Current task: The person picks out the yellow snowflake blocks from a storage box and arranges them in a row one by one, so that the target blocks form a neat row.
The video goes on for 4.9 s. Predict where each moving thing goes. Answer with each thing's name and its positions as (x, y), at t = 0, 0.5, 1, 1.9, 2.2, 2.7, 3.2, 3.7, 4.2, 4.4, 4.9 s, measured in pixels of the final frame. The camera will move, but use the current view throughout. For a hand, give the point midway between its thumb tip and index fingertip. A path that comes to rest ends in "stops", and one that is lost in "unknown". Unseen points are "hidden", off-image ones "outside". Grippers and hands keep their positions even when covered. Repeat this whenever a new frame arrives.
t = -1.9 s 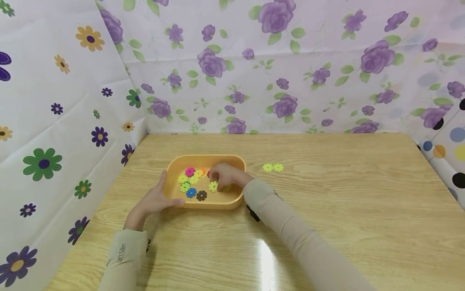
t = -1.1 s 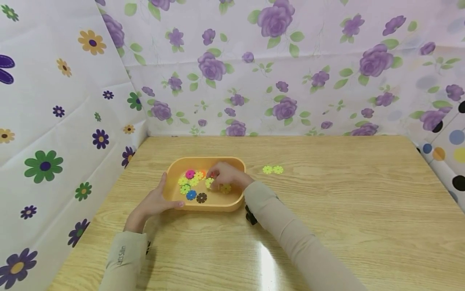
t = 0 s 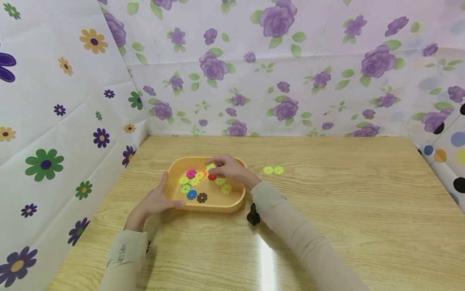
yellow snowflake block: (211, 168) (216, 167) (221, 165) (237, 161) (245, 161) (260, 161) (273, 160) (285, 159) (291, 161) (290, 164) (290, 168)
right hand: (205, 167) (211, 166) (215, 164) (231, 160) (240, 160) (254, 160) (267, 158) (278, 158) (284, 161) (284, 164) (283, 168)

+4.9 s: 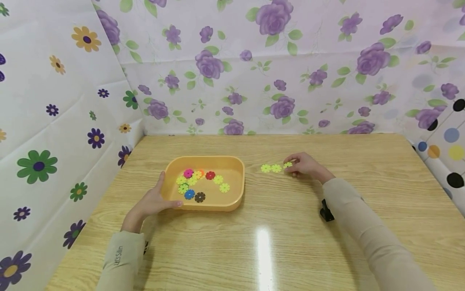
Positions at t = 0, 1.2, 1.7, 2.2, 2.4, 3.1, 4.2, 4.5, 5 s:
right hand: (280, 166) (282, 159) (279, 159) (269, 162) (262, 163) (242, 166) (212, 168) (210, 172) (211, 175)

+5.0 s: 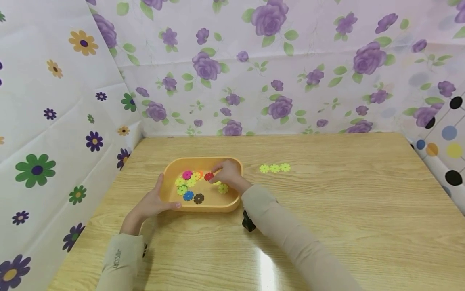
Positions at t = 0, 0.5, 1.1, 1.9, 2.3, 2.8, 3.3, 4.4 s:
yellow snowflake block: (217, 183) (217, 182) (215, 182) (212, 183) (209, 182) (205, 178) (207, 173) (228, 170)
right hand: (209, 176) (214, 178) (215, 179) (211, 183) (208, 182) (202, 179) (204, 174) (228, 173)

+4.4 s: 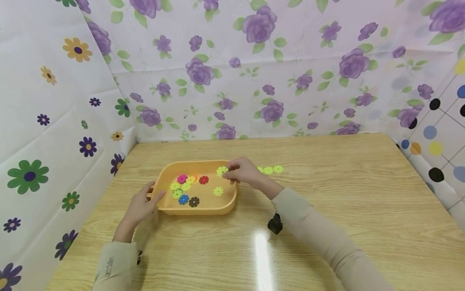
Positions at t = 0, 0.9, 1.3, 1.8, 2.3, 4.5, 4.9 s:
yellow snowflake block: (222, 171) (249, 166) (260, 163) (273, 160) (283, 160) (288, 167) hidden
right hand: (222, 175) (248, 169) (258, 166) (271, 163) (281, 161) (284, 161) (274, 161)

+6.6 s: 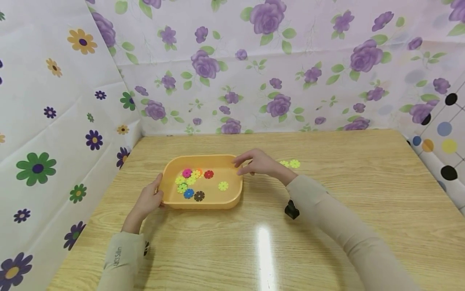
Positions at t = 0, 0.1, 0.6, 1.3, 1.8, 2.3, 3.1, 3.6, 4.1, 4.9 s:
yellow snowflake block: (223, 186) (223, 186) (223, 186) (222, 187) (213, 186) (213, 186) (210, 180) (214, 175) (220, 172) (235, 169)
right hand: (232, 166) (229, 167) (218, 172) (219, 187) (214, 185) (213, 185) (209, 179) (213, 175) (219, 171) (234, 168)

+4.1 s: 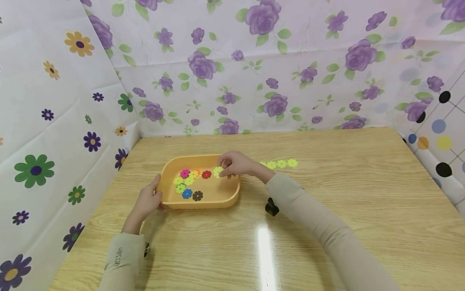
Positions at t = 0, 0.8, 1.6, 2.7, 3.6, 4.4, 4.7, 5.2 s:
yellow snowflake block: (218, 172) (233, 169) (251, 168) (285, 164) (302, 158) (303, 163) (303, 164) hidden
right hand: (217, 171) (231, 168) (249, 167) (282, 163) (299, 157) (303, 160) (299, 155) (275, 154)

